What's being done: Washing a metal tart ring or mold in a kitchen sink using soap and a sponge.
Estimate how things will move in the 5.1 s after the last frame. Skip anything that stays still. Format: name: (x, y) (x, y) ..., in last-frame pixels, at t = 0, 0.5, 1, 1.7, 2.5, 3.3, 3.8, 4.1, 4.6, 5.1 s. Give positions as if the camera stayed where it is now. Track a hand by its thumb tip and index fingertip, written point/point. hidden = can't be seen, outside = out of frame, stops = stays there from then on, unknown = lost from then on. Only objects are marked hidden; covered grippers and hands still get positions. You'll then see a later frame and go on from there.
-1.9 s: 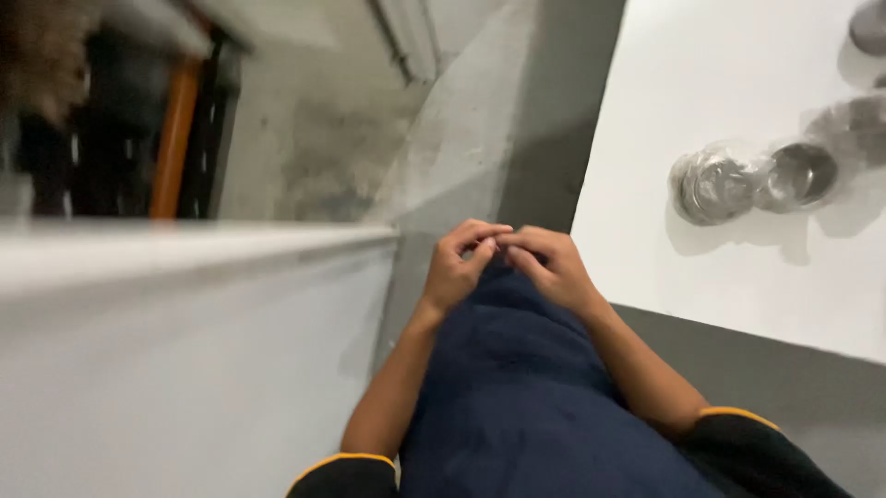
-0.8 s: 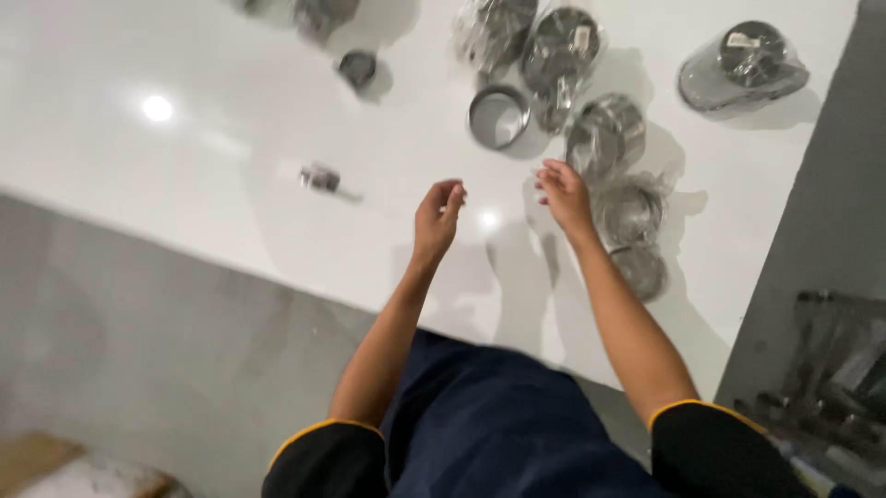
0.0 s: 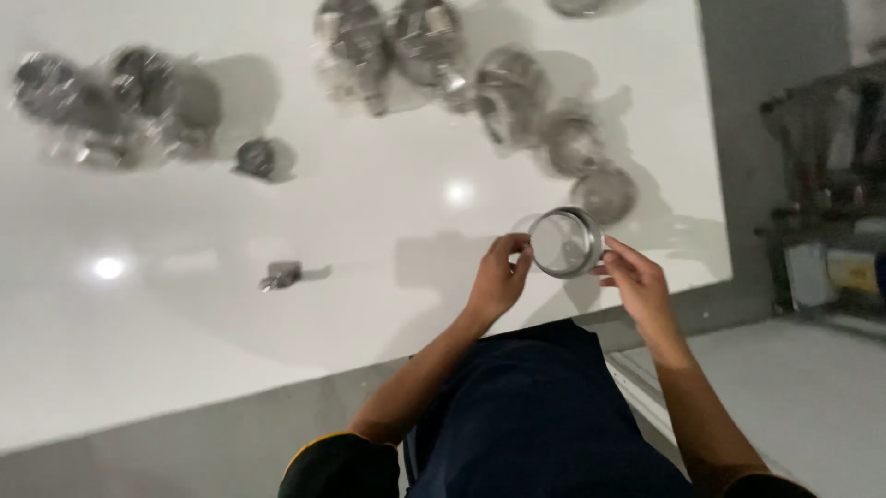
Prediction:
round metal ring mold: (565, 242) outside outside outside outside outside outside outside outside outside
left hand: (530, 250)/(528, 237) (879, 364)/outside outside outside outside outside outside outside outside outside
right hand: (609, 256)/(606, 237) outside outside outside outside outside outside outside outside outside

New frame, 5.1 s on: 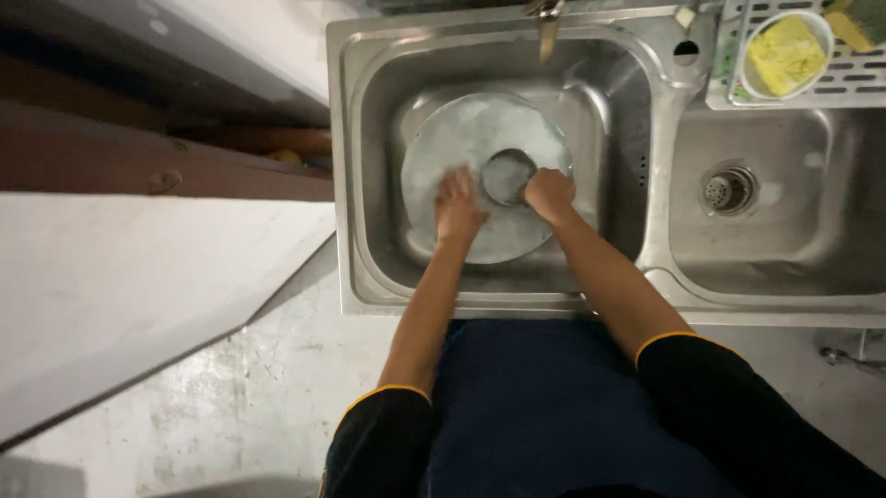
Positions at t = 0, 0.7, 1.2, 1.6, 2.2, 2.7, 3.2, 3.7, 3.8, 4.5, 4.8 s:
round metal ring mold: (508, 177) (485, 163) (560, 186) (637, 179) (774, 165) (823, 171) (784, 184) (776, 182) (774, 180) (836, 175) (857, 188)
yellow sponge with green scouring side: (786, 55) (786, 55) (808, 19) (801, 31) (825, 191) (880, 149) (783, 167) (809, 163) (800, 167) outside (846, 146)
left hand: (489, 211)/(462, 163) (448, 163)/(471, 151) (534, 189)/(541, 174) (603, 182)/(611, 167) (748, 151)/(753, 176) (803, 167)/(763, 197) (750, 167)/(719, 211) (732, 159)/(715, 203) (730, 161)/(711, 201) (834, 161)/(797, 185) (852, 167)/(808, 195)
right hand: (526, 188)/(539, 194) (796, 64)/(836, 24) (799, 43)/outside (791, 48)/(803, 2) (820, 198)/(848, 168) (865, 171)/(863, 154) (796, 164)/(769, 181) (818, 161)/(797, 178) (819, 152)/(789, 151) outside (849, 158)/(801, 165)

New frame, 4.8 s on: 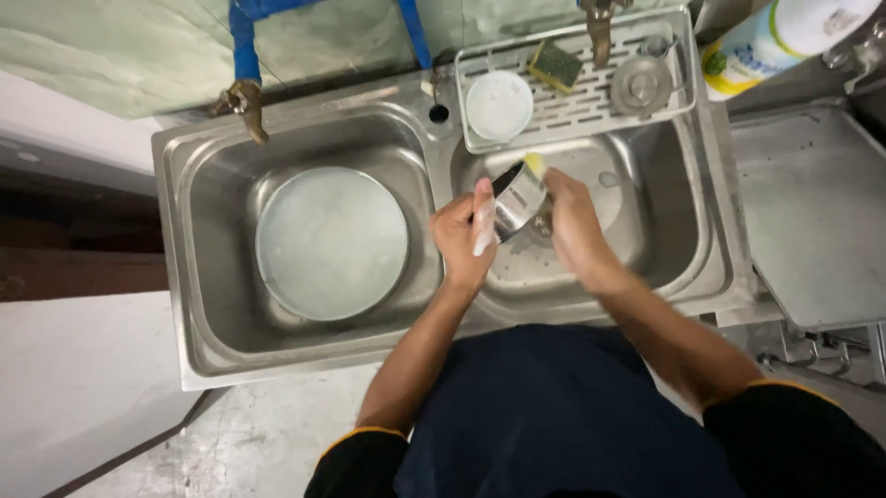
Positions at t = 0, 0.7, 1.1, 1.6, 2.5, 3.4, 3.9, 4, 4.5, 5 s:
round metal ring mold: (515, 201) (519, 208) (559, 196) (558, 197) (554, 194) (554, 198) (557, 187) (555, 185) (540, 199) (473, 191)
yellow sponge with green scouring side: (537, 169) (527, 214) (583, 199) (558, 205) (553, 209) (575, 179) (563, 217) (572, 207) (580, 181) (489, 113)
left hand: (492, 185)/(493, 212) (514, 207)/(488, 238) (536, 190)/(530, 195) (546, 179)/(541, 201) (551, 181)/(538, 206) (552, 182)/(544, 191) (535, 172)/(504, 202) (540, 172)/(505, 204) (494, 183)/(507, 176) (422, 188)/(442, 175)
right hand: (541, 177)/(519, 189) (539, 222)/(530, 200) (590, 194)/(569, 192) (558, 216)/(564, 182) (551, 224)/(544, 205) (573, 192)/(563, 197) (559, 192)/(545, 188) (561, 208)/(554, 196) (590, 169)/(574, 165) (492, 112)/(496, 95)

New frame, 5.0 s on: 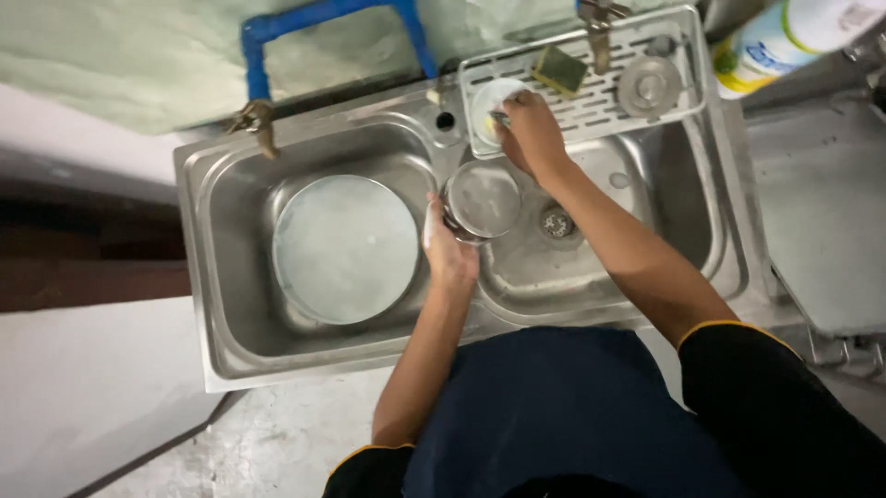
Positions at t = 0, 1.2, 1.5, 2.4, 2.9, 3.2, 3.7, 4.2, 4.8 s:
round metal ring mold: (482, 201) (505, 206) (501, 212) (525, 211) (525, 214) (533, 213) (518, 208) (503, 200) (523, 206)
yellow sponge with green scouring side: (496, 123) (503, 195) (494, 213) (586, 222) (555, 245) (549, 198) (546, 183) (549, 195) (564, 188)
left hand: (431, 199)/(450, 186) (475, 197)/(496, 198) (466, 191)/(486, 196) (516, 210)/(515, 222) (496, 211)/(512, 218) (506, 207)/(523, 216) (476, 205)/(492, 207) (463, 207)/(474, 205) (497, 211)/(509, 216)
right hand: (499, 122)/(502, 106) (522, 228)/(496, 209) (520, 235)/(496, 232) (604, 218)/(588, 209) (582, 277)/(565, 267) (566, 239)/(558, 225) (568, 213)/(548, 189) (574, 215)/(561, 197) (579, 196)/(571, 189)

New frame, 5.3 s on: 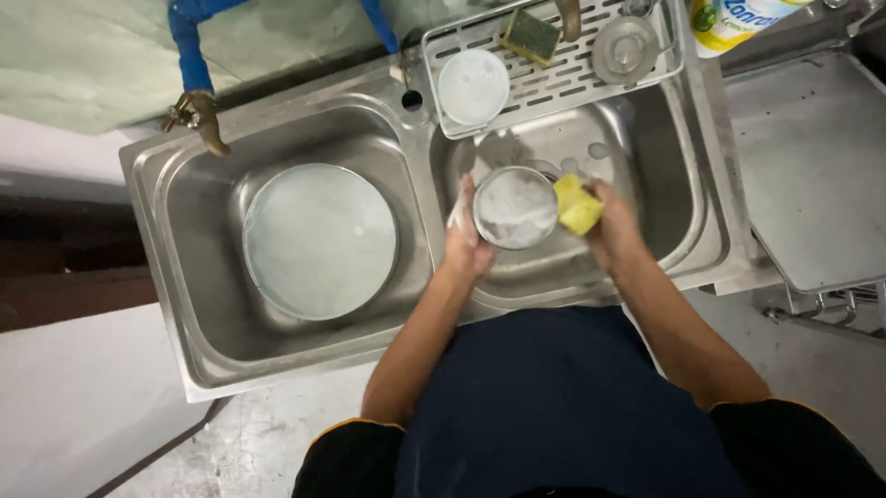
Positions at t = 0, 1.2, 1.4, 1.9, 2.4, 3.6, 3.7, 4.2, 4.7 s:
round metal ring mold: (515, 208) (515, 211) (506, 193) (504, 193) (507, 202) (523, 213) (521, 214) (514, 219) (515, 208)
yellow sponge with green scouring side: (576, 205) (540, 214) (537, 193) (552, 179) (518, 240) (539, 240) (542, 236) (535, 250) (534, 259)
left hand: (463, 180)/(497, 172) (491, 199)/(512, 184) (490, 185)/(494, 151) (493, 188)/(504, 143) (495, 199)/(503, 149) (517, 208)/(526, 166) (518, 204)/(522, 164) (510, 202)/(512, 168) (499, 194)/(508, 157)
right hand: (594, 184)/(574, 182) (535, 229)/(527, 227) (535, 224)/(519, 212) (526, 208)/(516, 192) (512, 250)/(497, 236) (512, 240)/(507, 217) (518, 231)/(514, 207) (514, 269)/(513, 259) (528, 270)/(516, 253)

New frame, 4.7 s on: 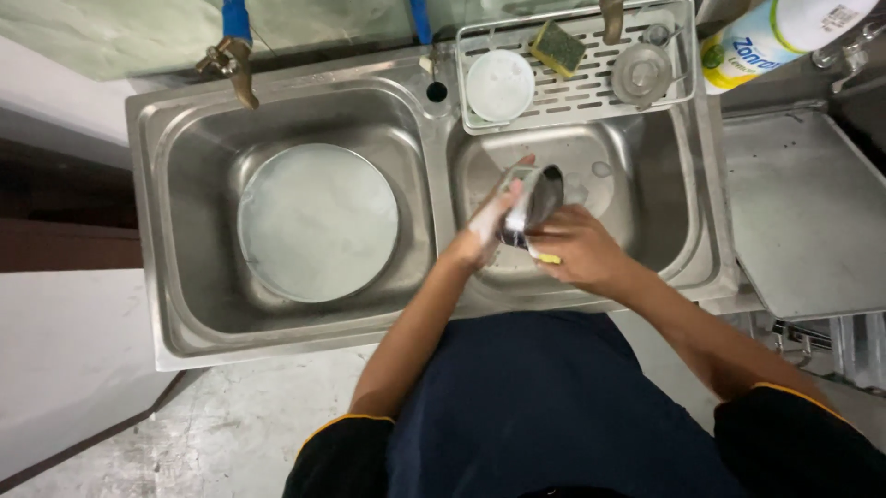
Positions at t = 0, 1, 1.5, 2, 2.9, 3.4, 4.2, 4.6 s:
round metal ring mold: (533, 202) (535, 204) (546, 183) (505, 196) (500, 200) (483, 194) (496, 190) (504, 188)
yellow sponge with green scouring side: (545, 253) (543, 234) hidden hidden (512, 235) (505, 219) (493, 192) (528, 215)
left hand: (522, 184)/(530, 154) (511, 183)/(529, 183) (509, 193)/(531, 139) (484, 185)/(499, 170) (452, 181)/(485, 161) (449, 183)/(474, 152) (455, 180)/(486, 168) (461, 168)/(499, 154)
right hand: (538, 264)/(529, 246) (554, 238)/(532, 224) (554, 209)/(542, 197) (515, 202)/(509, 189) (513, 236)/(493, 228) (497, 215)/(500, 205) (489, 197)/(485, 185) (521, 223)/(506, 219)

